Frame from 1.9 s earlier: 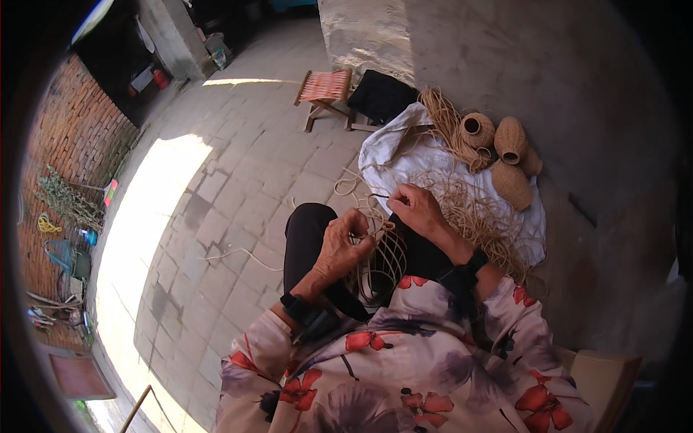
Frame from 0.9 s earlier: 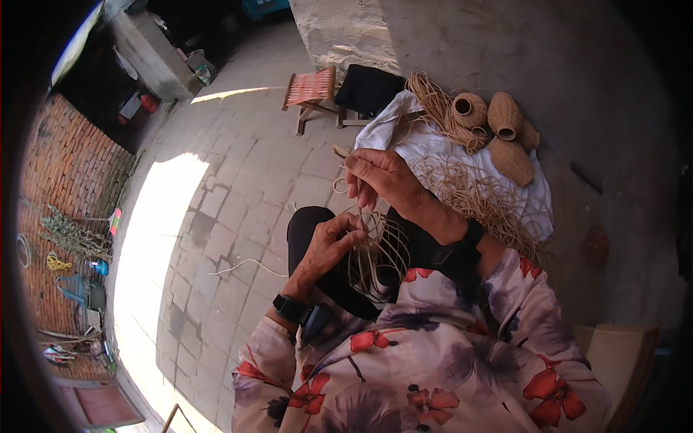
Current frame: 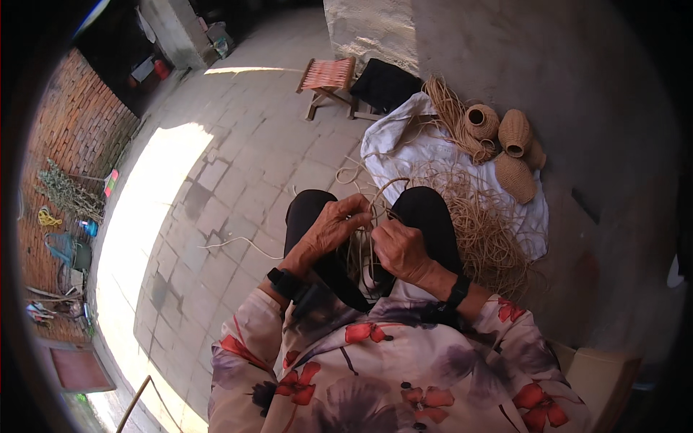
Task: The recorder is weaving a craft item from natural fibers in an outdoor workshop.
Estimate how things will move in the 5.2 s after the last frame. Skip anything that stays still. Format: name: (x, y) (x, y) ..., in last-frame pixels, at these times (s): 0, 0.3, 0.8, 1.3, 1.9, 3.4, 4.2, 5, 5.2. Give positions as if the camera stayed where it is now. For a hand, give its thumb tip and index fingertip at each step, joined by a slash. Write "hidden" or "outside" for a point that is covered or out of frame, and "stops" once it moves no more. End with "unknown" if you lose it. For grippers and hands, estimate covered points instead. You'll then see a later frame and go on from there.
partly woven fiber basket frame: (364, 249) (365, 247) (380, 248) (374, 251) (376, 250) (361, 245) (371, 240) (345, 200) (357, 206)
long twisted fiber cord: (383, 189) (387, 189) (383, 202) (380, 218) (378, 217) (376, 216) (381, 255) (445, 236) (415, 211)
left hand: (369, 217)/(366, 217) (372, 223)/(368, 218) (372, 233)/(365, 217) (369, 234)/(363, 220) (372, 226)/(364, 220) (359, 221)/(366, 221) (358, 232)/(356, 227) (315, 192)/(311, 190) (336, 201)/(331, 197)
right hand: (378, 242)/(382, 240) (380, 243)/(384, 247) (391, 199)/(390, 191) (380, 236)/(387, 233) (379, 219)/(387, 215) (375, 239)/(379, 237) (384, 268)/(399, 270) (497, 243)/(496, 240) (416, 223)/(421, 205)

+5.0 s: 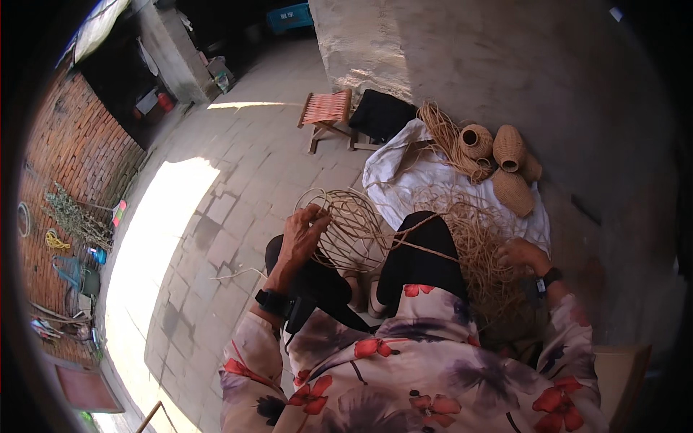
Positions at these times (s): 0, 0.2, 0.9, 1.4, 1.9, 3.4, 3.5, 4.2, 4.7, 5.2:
partly woven fiber basket frame: (346, 229) (358, 235) (359, 256) (374, 265) (376, 270) (375, 259) stops
long twisted fiber cord: (444, 255) (411, 235) (459, 264) (395, 276) (372, 245) (441, 186) (452, 180) (412, 225) (447, 180) (429, 241)
left hand: (319, 224)/(315, 223) (338, 231)/(334, 228) (342, 249)/(341, 246) (364, 261)/(364, 255) (372, 261)/(365, 256) (366, 243)/(364, 243) (366, 242)/(364, 242) (367, 242)/(366, 243) (366, 237)/(366, 243) (369, 242)/(362, 237)
right hand: (494, 257)/(493, 254) (413, 246)/(417, 228) (550, 244)/(554, 235) (399, 288)/(405, 280) (379, 243)/(373, 253) (490, 141)/(494, 136) (509, 123)/(516, 119) (448, 195)/(444, 187) (521, 132)/(516, 143) (548, 203)/(549, 207)

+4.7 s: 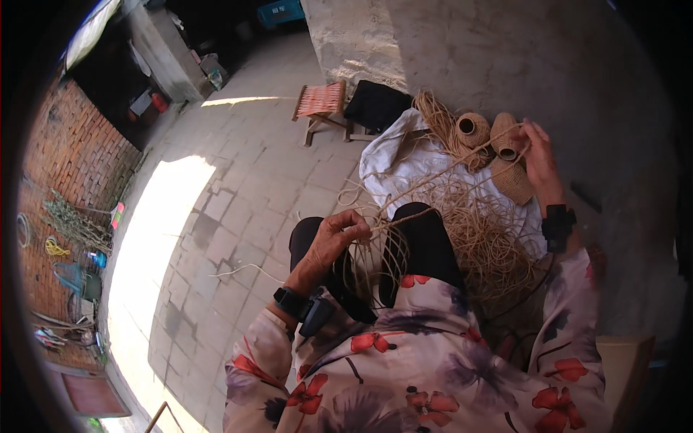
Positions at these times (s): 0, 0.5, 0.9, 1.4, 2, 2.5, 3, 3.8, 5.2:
partly woven fiber basket frame: (377, 251) (378, 254) (382, 250) (373, 251) (363, 255) (361, 257) (368, 257) (381, 253) (364, 249)
long twisted fiber cord: (449, 169) (432, 231) (405, 224) (384, 214) (424, 211) (424, 210) (424, 214) (416, 224) (407, 233)
left hand: (366, 227)/(367, 234) (370, 233)/(362, 228) (369, 230)/(368, 222) (367, 232)/(368, 219) (385, 225)/(391, 217) (388, 225)/(395, 215) (379, 229)/(392, 212) (378, 239)/(376, 222) (349, 211)/(345, 202)
right hand: (526, 121)/(521, 132) (552, 194)/(553, 198) (409, 228)/(406, 216) (390, 215)/(391, 213) (383, 264)/(385, 246) (379, 252)/(383, 250) (383, 249)/(385, 242) (447, 214)/(439, 233) (531, 196)/(536, 198)

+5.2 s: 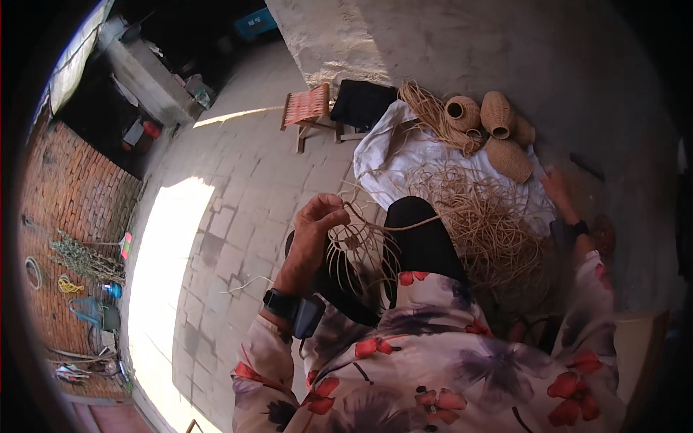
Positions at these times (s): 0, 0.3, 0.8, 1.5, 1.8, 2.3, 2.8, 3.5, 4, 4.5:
partly woven fiber basket frame: (362, 249) (375, 254) (379, 251) (382, 256) (380, 256) (381, 254) (381, 255) (374, 263) (333, 278) (346, 275)
long twisted fiber cord: (417, 224) (379, 200) (517, 144) (388, 222) (448, 176) (435, 235) (434, 191) (400, 200) (366, 204) (373, 219)
left hand: (343, 213)/(339, 204) (374, 213)/(374, 203) (370, 235)/(366, 228) (372, 246)/(368, 242) (362, 239)/(363, 243) (369, 240)/(365, 241) (373, 241)/(366, 238) (370, 241)/(372, 220) (342, 244)/(348, 226) (345, 246)/(345, 231)
right hand: (540, 173)/(546, 175) (376, 234)/(370, 221) (622, 93)/(612, 85) (389, 216)/(398, 207) (512, 147)/(507, 159) (471, 199)/(475, 212) (407, 204)/(403, 208) (386, 241)/(389, 236) (344, 265)/(347, 261) (356, 258)/(358, 251)

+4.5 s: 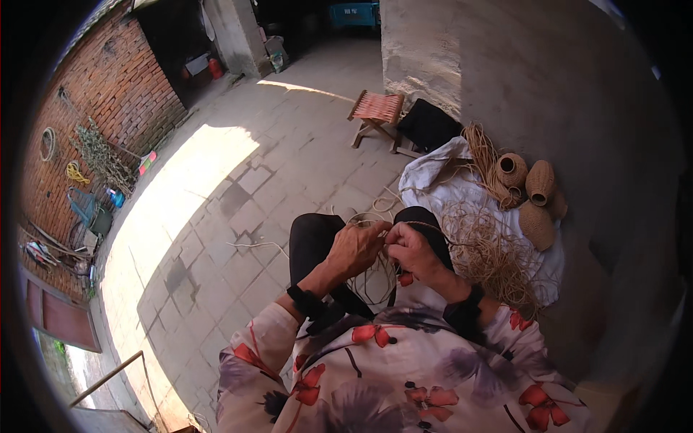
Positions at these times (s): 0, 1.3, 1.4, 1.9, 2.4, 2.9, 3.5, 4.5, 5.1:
long twisted fiber cord: (417, 223) (457, 241) (449, 262) (385, 230) (388, 224) (374, 224) (470, 222) (447, 244) (416, 219)
left hand: (382, 239)/(385, 227) (368, 231)/(378, 222) (365, 231)/(375, 227) (382, 246)/(379, 230) (374, 238)/(371, 217) (369, 236)/(370, 231) (373, 237)/(374, 235) (381, 238)/(376, 236) (375, 236)/(370, 230)
right hand: (391, 252)/(394, 247) (535, 236)/(537, 228) (511, 250)/(511, 227) (389, 236)/(390, 238) (395, 228)/(400, 224) (377, 226)/(382, 226) (561, 157)/(562, 158) (575, 232)/(576, 241) (419, 225)/(411, 229)

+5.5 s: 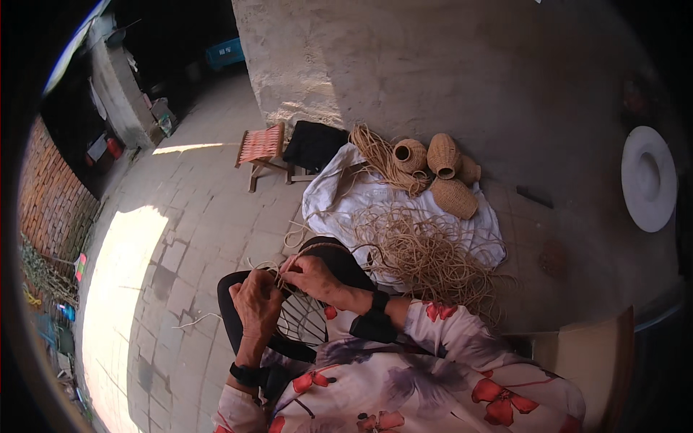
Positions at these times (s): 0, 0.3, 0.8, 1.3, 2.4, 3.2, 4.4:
long twisted fiber cord: (316, 246) (322, 243) (319, 245) (319, 248) (317, 250) (316, 252) (311, 263)
left hand: (272, 288)/(269, 282) (276, 289)/(274, 278) (290, 278)/(292, 262) (289, 279)/(298, 269) (281, 286)/(281, 267) (287, 293)/(283, 270) (280, 279)/(271, 262)
right hand: (283, 271)/(283, 269) (287, 267)/(287, 265) (302, 299)/(298, 289) (293, 303)/(291, 291) (289, 299)/(288, 291) (295, 293)/(295, 283) (343, 256)/(338, 247)

